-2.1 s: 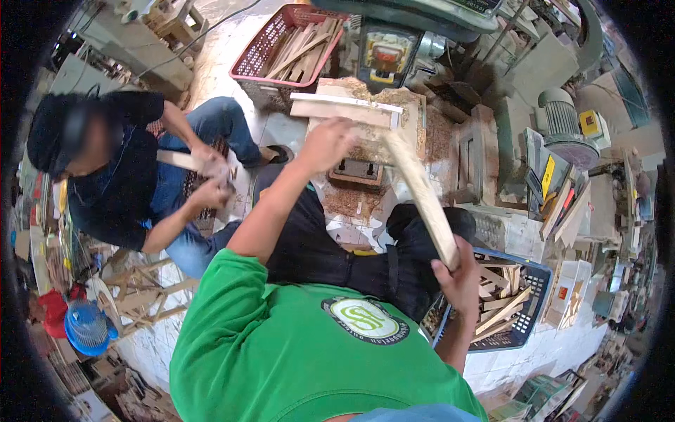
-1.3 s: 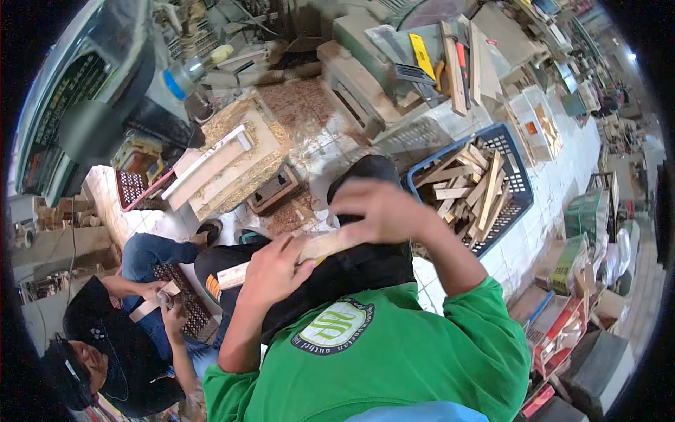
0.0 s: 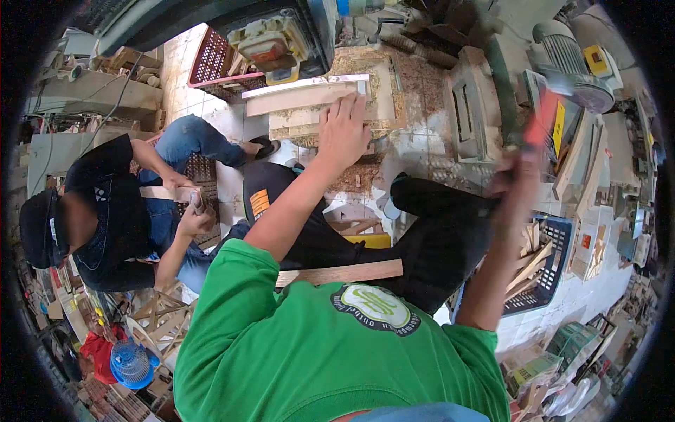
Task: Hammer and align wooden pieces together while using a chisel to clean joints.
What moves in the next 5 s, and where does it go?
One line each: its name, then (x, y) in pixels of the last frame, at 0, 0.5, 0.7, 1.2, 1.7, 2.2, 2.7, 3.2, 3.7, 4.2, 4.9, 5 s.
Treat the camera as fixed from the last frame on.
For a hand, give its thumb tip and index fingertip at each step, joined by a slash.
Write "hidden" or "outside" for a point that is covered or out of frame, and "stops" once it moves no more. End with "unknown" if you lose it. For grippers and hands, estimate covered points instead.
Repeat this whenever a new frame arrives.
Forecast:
curved wooden slat: (327, 274) (327, 274) (327, 274) (327, 274) (316, 268) (325, 135) (285, 99) (289, 114) (280, 113) (308, 153) (326, 275) (326, 275)
orange-handled claw hammer: (539, 127) (396, 126) (397, 126) (409, 125) (448, 150) (455, 153) (449, 150) (449, 152) (431, 279) (419, 297) stops
curved wooden slat: (571, 156) (571, 156) (571, 156) (571, 156) (571, 156) (571, 156) (571, 156) (571, 156) (571, 156) (571, 156) (620, 202) (612, 189)
left hand: (366, 127)/(363, 97) (370, 128)/(365, 98) (370, 128)/(364, 99) (368, 126)/(362, 98) (343, 278)/(341, 259) (354, 147)/(359, 128) (308, 106)/(312, 89) (312, 122)/(317, 105) (300, 120)/(307, 100) (338, 168)/(345, 151) (358, 265)/(357, 247) (362, 253)/(359, 237)
right hand: (527, 150)/(511, 146) (397, 144)/(401, 124) (399, 142)/(402, 124) (410, 143)/(415, 124) (446, 166)/(451, 146) (454, 165)/(456, 150) (447, 162)/(453, 147) (445, 169)/(453, 149) (433, 303)/(442, 291) (510, 253)/(510, 251) (570, 273)/(571, 262) (568, 281)/(569, 269)

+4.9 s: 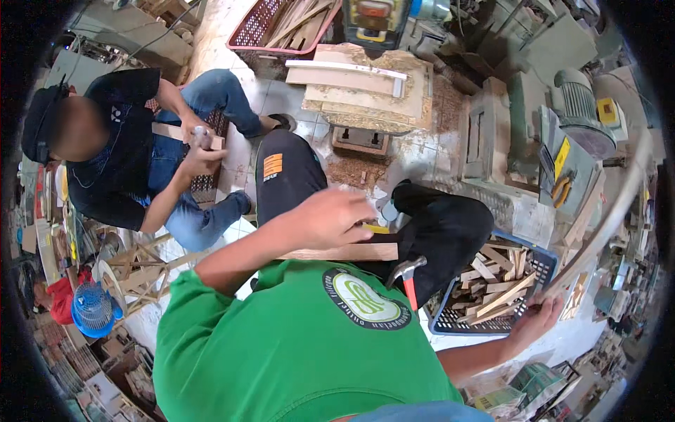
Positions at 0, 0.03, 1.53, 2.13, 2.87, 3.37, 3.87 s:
curved wooden slat: (325, 252) (325, 252) (325, 252) (325, 252) (325, 252) (325, 252) (312, 230)
curved wooden slat: (610, 227) (603, 214) (326, 76) (327, 75) hidden hidden hidden
left hand: (364, 239)/(366, 221) (371, 226)/(371, 211) (331, 91)/(333, 78) (342, 90)/(340, 82) (352, 78)/(354, 62) (353, 74)/(355, 55) (341, 72)/(337, 65)
right hand: (556, 289)/(557, 281) (553, 296)/(555, 286) (388, 97)/(392, 79) (392, 93)/(398, 79) (419, 304)/(429, 297) (390, 286)/(396, 272) (370, 232)/(364, 222)

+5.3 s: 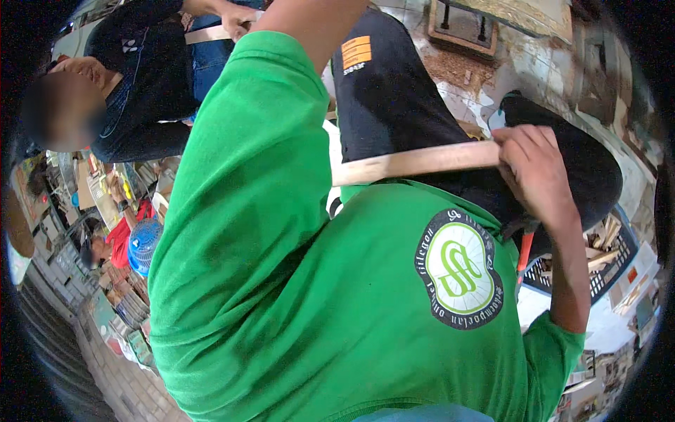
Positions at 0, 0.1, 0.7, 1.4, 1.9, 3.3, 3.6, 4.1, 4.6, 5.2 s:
curved wooden slat: (411, 162) (411, 168) (412, 172) (568, 139) (601, 70) (399, 175) (418, 164) stops
orange-handled claw hammer: (525, 251) (525, 251) (525, 251) (525, 251) (525, 251) (525, 251) (529, 255) (546, 248) (584, 41) (557, 30)
left hand: outside outside outside outside (543, 8)/outside (477, 44)/(465, 39) outside outside outside outside
right hand: (505, 159)/(508, 150) (508, 173)/(509, 164) (507, 185)/(509, 177) (628, 243)/(645, 234) unknown

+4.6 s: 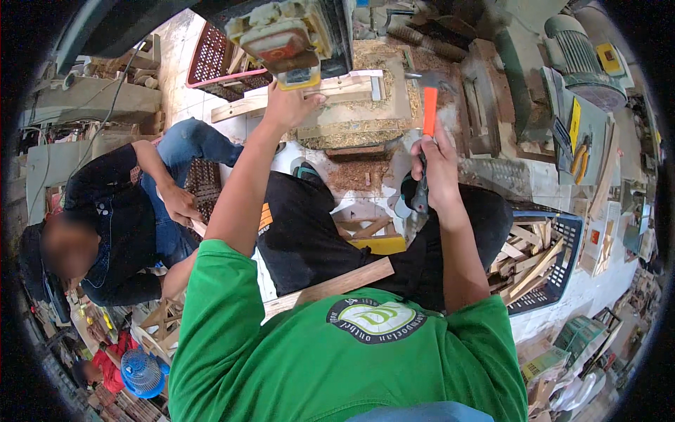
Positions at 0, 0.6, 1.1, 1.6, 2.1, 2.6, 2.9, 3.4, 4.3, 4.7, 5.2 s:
orange-handled claw hammer: (428, 123) (409, 123) (411, 126) (406, 111) (390, 71) (395, 96) (395, 96) (395, 96) (395, 96) (414, 105) (422, 127)
left hand: (320, 98)/(313, 80) (323, 99)/(314, 79) (325, 99)/(319, 83) (322, 98)/(317, 81) (315, 104)/(309, 99) (321, 101)/(317, 86) (322, 102)/(316, 89) (320, 102)/(313, 85) (319, 100)/(309, 88) (316, 100)/(311, 79) (322, 96)/(319, 77)
right hand: (426, 137)/(428, 115) (410, 139)/(415, 117) (414, 141)/(417, 120) (399, 125)/(408, 105) (368, 110)/(364, 87) (454, 1)/outside unknown

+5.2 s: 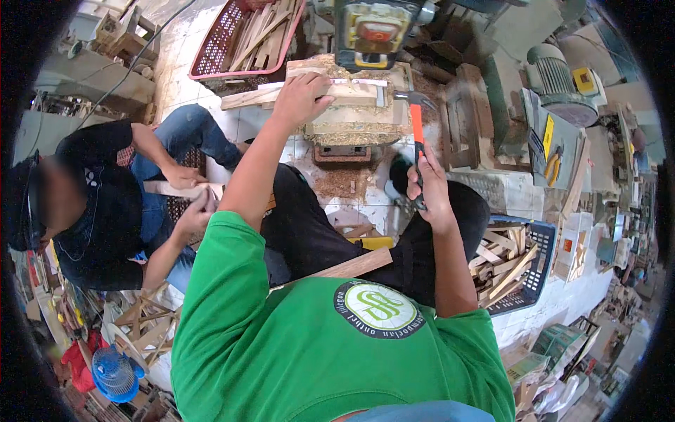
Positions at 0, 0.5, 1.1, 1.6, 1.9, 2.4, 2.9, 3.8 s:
left hand: (329, 99)/(328, 83) (318, 104)/(315, 86) stops
right hand: (422, 158)/(420, 144) (410, 156)/(409, 140) (411, 155)/(412, 138) (409, 158)/(409, 139) (404, 163)/(405, 145) (408, 162)/(410, 144) (414, 156)/(417, 139) (400, 161)/(404, 142)

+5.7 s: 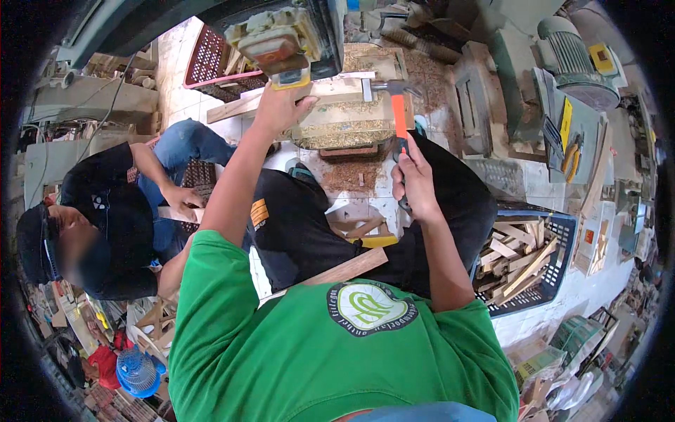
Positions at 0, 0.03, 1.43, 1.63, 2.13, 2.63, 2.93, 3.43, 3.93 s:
orange-handled claw hammer: (401, 127) (400, 127) (402, 119) (408, 112) (399, 120) (400, 122) (414, 121) (397, 116) (393, 115)
left hand: (311, 101)/(308, 79) (310, 100)/(307, 79) (363, 119)/(365, 98) (364, 118)/(366, 97) (362, 123)/(365, 96) (361, 129)/(363, 100) (361, 128)/(362, 100) (361, 128)/(361, 102) (361, 120)/(363, 101)
right hand: (404, 154)/(406, 133) (404, 155)/(406, 134) (405, 152)/(413, 123) (406, 152)/(416, 120) (401, 154)/(411, 127) (401, 157)/(411, 128) (400, 156)/(411, 128) (403, 151)/(410, 118) (404, 155)/(408, 121)

